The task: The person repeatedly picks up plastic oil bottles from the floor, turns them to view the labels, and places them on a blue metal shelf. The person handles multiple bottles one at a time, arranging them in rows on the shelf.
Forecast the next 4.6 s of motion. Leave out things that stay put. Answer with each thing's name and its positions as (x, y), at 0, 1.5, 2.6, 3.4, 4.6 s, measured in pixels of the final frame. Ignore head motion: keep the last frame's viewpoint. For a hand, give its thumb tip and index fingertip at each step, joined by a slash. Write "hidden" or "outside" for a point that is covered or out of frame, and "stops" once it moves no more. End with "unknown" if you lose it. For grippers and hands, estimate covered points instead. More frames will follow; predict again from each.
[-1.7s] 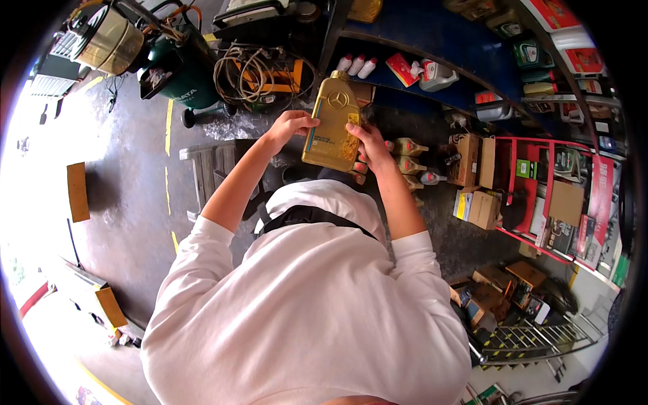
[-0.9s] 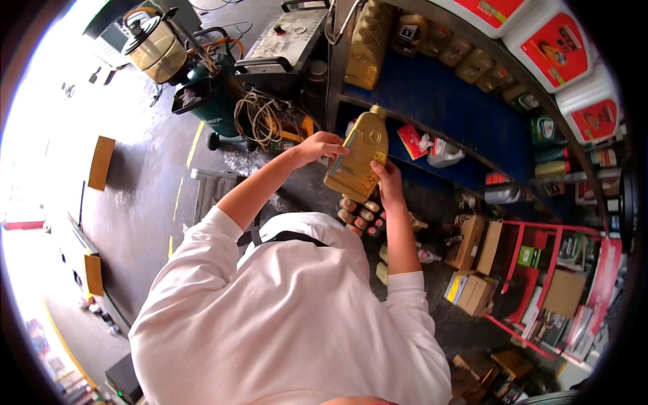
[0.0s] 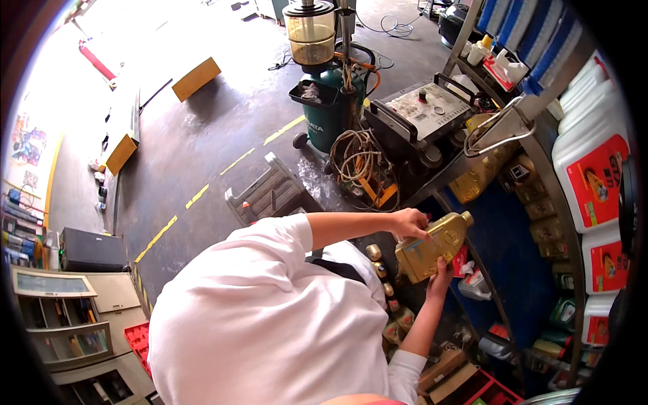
gold Mercedes oil bottle: (432, 247) (486, 230) (488, 220) (488, 221) (498, 191)
left hand: (427, 242)/(421, 233) (467, 233)/(476, 212) (438, 234)/(460, 214) (429, 226)/(449, 206) (423, 226)/(445, 210)
right hand: (437, 260)/(440, 251) (474, 246)/(489, 237) (477, 236)/(498, 236) (464, 230)/(488, 242) (490, 199)/(506, 203)

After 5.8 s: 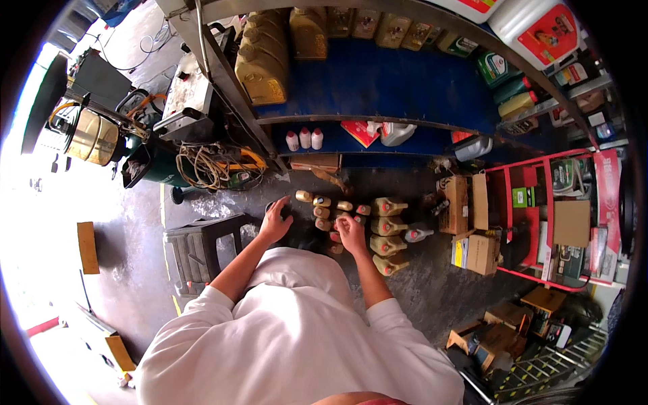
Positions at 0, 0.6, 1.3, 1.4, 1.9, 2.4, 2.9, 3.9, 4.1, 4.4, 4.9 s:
gold Mobil 1 oil bottle: (304, 196) (304, 196) (304, 196) (304, 196) (304, 196) (304, 196) (308, 196) (288, 213) (289, 221) (290, 224) (279, 209)
left hand: (290, 217)/(288, 196) (291, 218)/(290, 199) (263, 245)/(266, 232) (266, 244)/(268, 232) (273, 238)/(275, 229) (290, 216)/(289, 202) (303, 202)/(307, 193) (273, 219)/(279, 212) (271, 222)/(282, 213) (266, 221)/(283, 208) (274, 182)/(298, 147)
right hand: (337, 221)/(338, 220) (313, 212)/(314, 211) (297, 248)/(299, 246) (299, 254)/(303, 252) (293, 244)/(295, 241) (301, 227)/(303, 225) (304, 219)/(305, 217) (290, 239)/(300, 221) (284, 240)/(300, 217) (287, 234)/(300, 215) (289, 224)/(300, 202)

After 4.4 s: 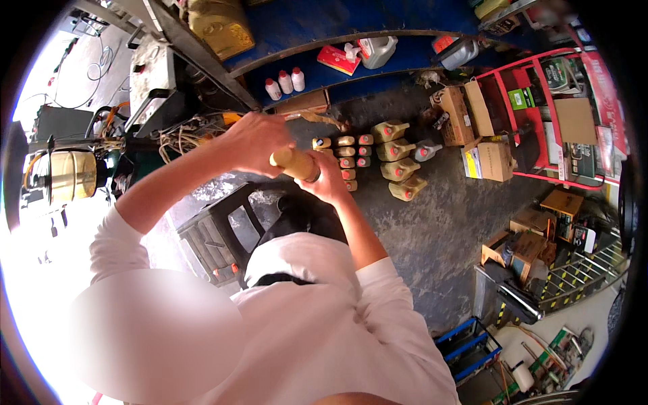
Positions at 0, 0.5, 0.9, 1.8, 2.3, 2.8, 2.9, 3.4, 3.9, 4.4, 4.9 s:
gold Mobil 1 oil bottle: (300, 165) (284, 149) (290, 136) (320, 155) (343, 159) (344, 151) (341, 147) (315, 103) (290, 53) outside outside
left hand: (273, 168)/(287, 148) (270, 117)/(286, 74) (255, 147)/(262, 119) (306, 163)/(305, 143) (329, 161)/(323, 148) (332, 154)/(325, 141) (329, 150)/(323, 136) (303, 106)/(300, 96) (262, 62)/(265, 55) (280, 66)/(259, 45) (307, 44)/(278, 27)
right hand: (299, 180)/(307, 154) (299, 164)/(303, 138) (304, 150)/(303, 130) (334, 165)/(330, 147) (355, 165)/(348, 152) (355, 157)/(348, 144) (351, 153)/(345, 140) (331, 109)/(325, 97) (308, 58)/(310, 49) (277, 9)/(290, 1) (286, 12)/outside

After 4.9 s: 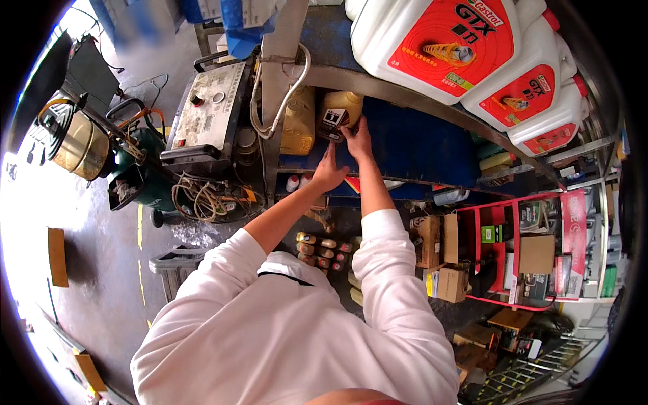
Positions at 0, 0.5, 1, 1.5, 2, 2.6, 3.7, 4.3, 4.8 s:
gold Mobil 1 oil bottle: (339, 114) (335, 113) (334, 107) (328, 107) stops
left hand: (347, 169)/(330, 140) (337, 149)/(323, 121) (331, 144)/(320, 119) (316, 226)/(320, 221) (285, 267)/(287, 262) (283, 289)/(284, 283) (283, 304)/(285, 300) (298, 293)/(297, 285) (303, 272)/(306, 260)
right hand: (342, 128)/(357, 113) (333, 125)/(348, 112) (340, 125)/(353, 112) (351, 258)/(351, 255) (334, 279)/(334, 277) (335, 300)/(335, 297) (318, 321)/(317, 319) (327, 295)/(329, 289) (310, 273)/(315, 264)

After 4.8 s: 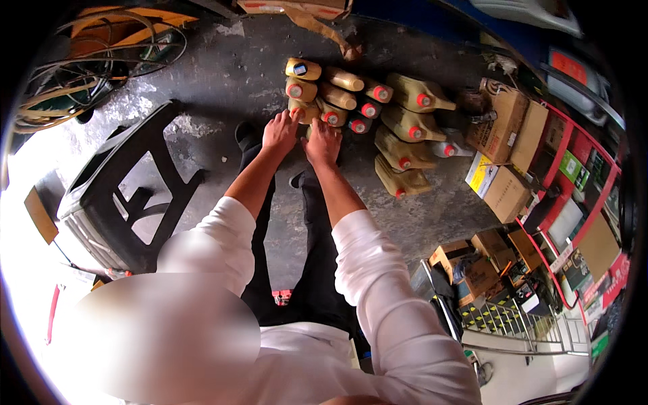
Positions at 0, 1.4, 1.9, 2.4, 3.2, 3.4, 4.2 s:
gold Castrol oil bottle with red cap and green label: (303, 111) (313, 249) (354, 378) outside outside outside (381, 396)
left hand: (292, 135)/(298, 112) (290, 277)/(296, 249) outside unknown
right hand: (304, 138)/(316, 121) (314, 241)/(331, 203) (331, 332)/(356, 288) outside/(369, 403) outside outside/(432, 395) (415, 402)/(399, 374)

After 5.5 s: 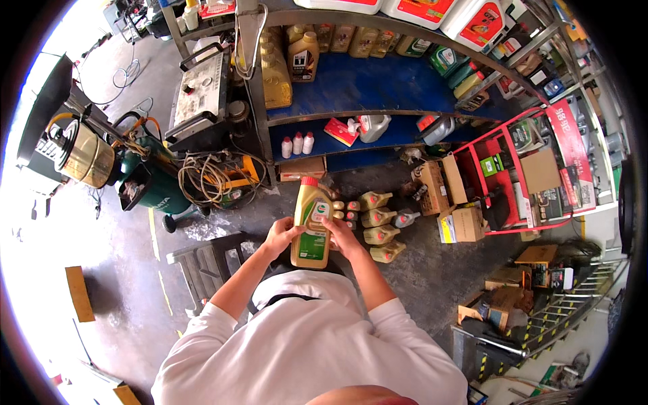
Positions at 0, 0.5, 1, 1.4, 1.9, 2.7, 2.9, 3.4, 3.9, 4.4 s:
gold Castrol oil bottle with red cap and green label: (312, 226) (328, 168) (332, 126) (329, 85) (304, 74) (326, 75) (330, 71) (335, 67) (331, 62) (324, 66)
left hand: (303, 228)/(303, 226) (314, 177)/(310, 175) (318, 137)/(314, 134) (313, 101)/(309, 96) (313, 109)/(297, 90) (321, 116)/(313, 87) (324, 114)/(315, 86) (328, 105)/(318, 82) (315, 106)/(305, 82) (311, 114)/(304, 87)
right hand: (323, 218)/(316, 219) (332, 194)/(324, 185) (333, 159)/(328, 145) (332, 116)/(330, 107) (316, 100)/(316, 87) (326, 103)/(333, 86) (330, 99)/(338, 83) (324, 92)/(343, 80) (325, 75)/(341, 65) (323, 71)/(333, 63)

